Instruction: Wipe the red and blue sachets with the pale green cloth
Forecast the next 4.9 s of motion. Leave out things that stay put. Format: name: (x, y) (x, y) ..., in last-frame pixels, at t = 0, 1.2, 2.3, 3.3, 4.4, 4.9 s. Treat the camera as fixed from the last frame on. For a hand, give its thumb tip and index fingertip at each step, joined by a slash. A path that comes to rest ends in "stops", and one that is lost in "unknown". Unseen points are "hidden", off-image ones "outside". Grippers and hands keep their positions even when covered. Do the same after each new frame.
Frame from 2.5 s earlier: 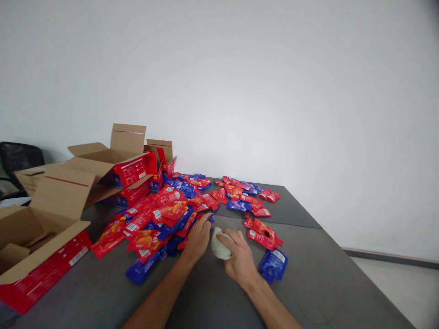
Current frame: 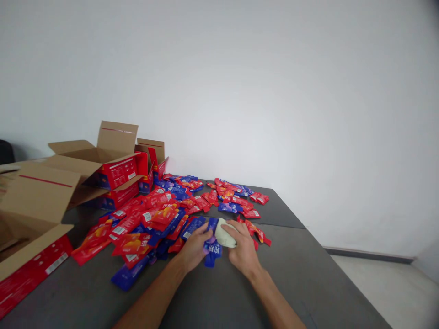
pale green cloth: (225, 234) (215, 243) (216, 242) (245, 228) (227, 236) (226, 236)
blue sachet: (213, 241) (208, 228) (213, 235) (197, 227) stops
red sachet: (248, 239) (248, 239) (248, 239) (239, 233) (215, 231) (216, 243)
left hand: (215, 230)/(216, 225) (207, 227)/(208, 219) (212, 229)/(216, 227) (210, 234)/(215, 228) (213, 227)/(215, 227) (225, 247)/(227, 235)
right hand: (232, 243)/(221, 226) (224, 254)/(212, 235) (226, 253)/(213, 233) (251, 237)/(243, 223) (235, 244)/(225, 228) (235, 246)/(224, 227)

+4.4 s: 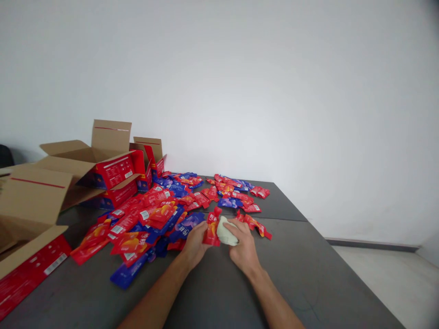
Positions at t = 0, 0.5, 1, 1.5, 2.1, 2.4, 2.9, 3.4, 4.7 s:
pale green cloth: (226, 232) (225, 232) (217, 245) (216, 241) (224, 233) (217, 240) (225, 235) (250, 225) (227, 232)
red sachet: (213, 228) (211, 238) (207, 223) (205, 223) (212, 237) (208, 221) (182, 218) (182, 226) (182, 226)
red sachet: (246, 220) (246, 220) (246, 220) (246, 220) (246, 220) (246, 220) (246, 220) (242, 217) (222, 244)
left hand: (211, 224)/(214, 223) (223, 243)/(226, 231) (212, 230)/(215, 218) (210, 224)/(209, 217) (218, 226)/(224, 221) (210, 223)/(216, 218) (192, 222)/(193, 216) (232, 222)/(233, 222) (223, 221)/(225, 225)
right hand: (234, 240)/(224, 224) (234, 241)/(222, 223) (225, 252)/(210, 237) (224, 248)/(213, 231) (233, 242)/(221, 224) (227, 248)/(213, 231) (235, 247)/(221, 229) (256, 231)/(249, 219) (235, 239)/(223, 224)

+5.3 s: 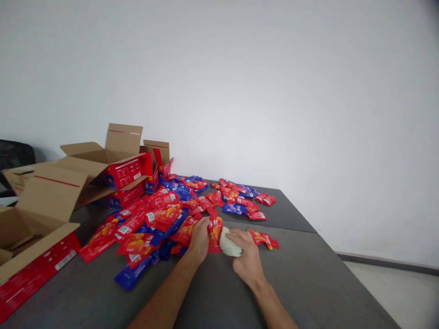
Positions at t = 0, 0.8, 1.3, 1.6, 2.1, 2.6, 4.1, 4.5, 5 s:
pale green cloth: (230, 242) (236, 235) (229, 244) (244, 234) (257, 239) (235, 248) (228, 245) (235, 237) (237, 235)
red sachet: (215, 233) (225, 246) (206, 226) (198, 216) (191, 226) stops
red sachet: (263, 239) (263, 239) (263, 239) (263, 239) (249, 236) (225, 240) (234, 225) (227, 232) (228, 236)
left hand: (212, 220)/(211, 222) (228, 226)/(234, 230) unknown
right hand: (236, 251)/(225, 236) (242, 247)/(232, 227) (239, 254)/(224, 236) (252, 244)/(242, 228) (258, 237)/(254, 229) (240, 247)/(231, 237) (236, 254)/(223, 238) (240, 247)/(232, 229) (241, 246)/(233, 227)

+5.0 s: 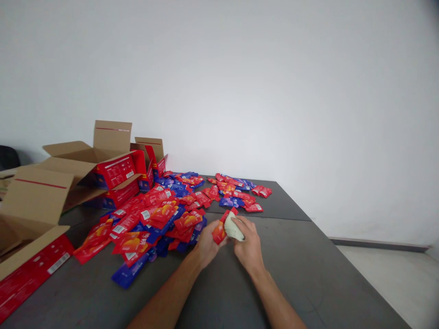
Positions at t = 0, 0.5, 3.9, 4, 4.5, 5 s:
pale green cloth: (233, 228) (224, 238) (251, 241) (248, 239) (246, 238) (227, 234)
red sachet: (222, 229) (210, 212) hidden hidden hidden hidden
red sachet: hidden hidden (228, 233) (228, 234) (221, 239) (221, 229)
left hand: (220, 221)/(226, 220) (215, 215)/(216, 206) (228, 237)/(229, 239) (226, 235)/(224, 232) (222, 232)/(222, 236) (222, 224)/(224, 214)
right hand: (238, 238)/(229, 220) (233, 247)/(218, 230) (254, 232)/(253, 234) (250, 230)/(247, 231) (249, 230)/(244, 223) (226, 241)/(222, 226)

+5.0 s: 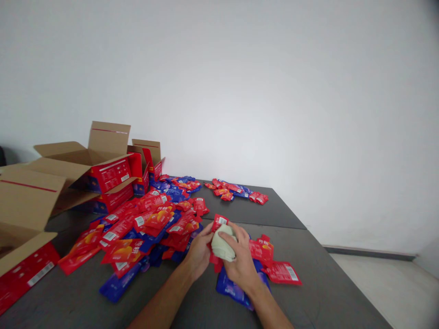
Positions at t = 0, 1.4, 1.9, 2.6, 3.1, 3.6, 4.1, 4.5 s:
pale green cloth: (224, 243) (229, 238) (217, 248) (224, 243) (233, 236) (234, 236) (244, 231) (220, 248)
red sachet: (218, 238) (214, 239) (213, 238) (212, 220) (185, 217) stops
red sachet: (239, 266) (239, 266) (239, 266) (239, 266) (239, 266) (221, 257) (218, 235) (210, 229)
left hand: (219, 232)/(221, 222) (215, 231)/(215, 222) (213, 227)/(218, 230) (211, 224)/(209, 213) (198, 224)/(203, 220) (217, 264)/(224, 249) (214, 235)/(214, 235) (210, 222)/(210, 216)
right hand: (223, 250)/(219, 234) (228, 239)/(229, 226) (217, 251)/(218, 238) (223, 244)/(223, 233) (233, 236)/(235, 227) (233, 236)/(235, 228) (243, 230)/(248, 221) (220, 250)/(219, 236)

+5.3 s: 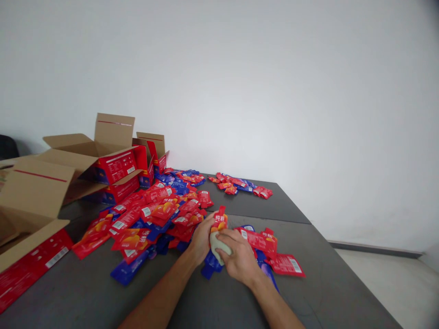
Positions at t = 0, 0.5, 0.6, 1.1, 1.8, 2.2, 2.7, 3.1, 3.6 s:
pale green cloth: (219, 245) (227, 240) (223, 243) (239, 228) (231, 233) (236, 231) (236, 231) (225, 240) (220, 243)
red sachet: (219, 225) (218, 223) (220, 227) (224, 235) (199, 207) (184, 211) stops
blue sachet: (212, 262) (212, 262) (212, 262) (212, 262) (212, 262) (220, 257) (219, 237) (224, 232) (224, 228)
left hand: (219, 220)/(222, 215) (219, 225)/(218, 214) (220, 223)/(221, 217) (224, 226)/(232, 218) (203, 211)/(205, 202) (219, 232)/(220, 230) (221, 229)/(221, 225) (224, 227)/(227, 218) (219, 216)/(224, 219)
right hand: (219, 250)/(215, 238) (225, 243)/(225, 229) (222, 245)/(221, 231) (238, 230)/(238, 219) (231, 235)/(230, 224) (235, 231)/(236, 221) (234, 232)/(235, 222) (225, 241)/(222, 230) (222, 247)/(216, 235)

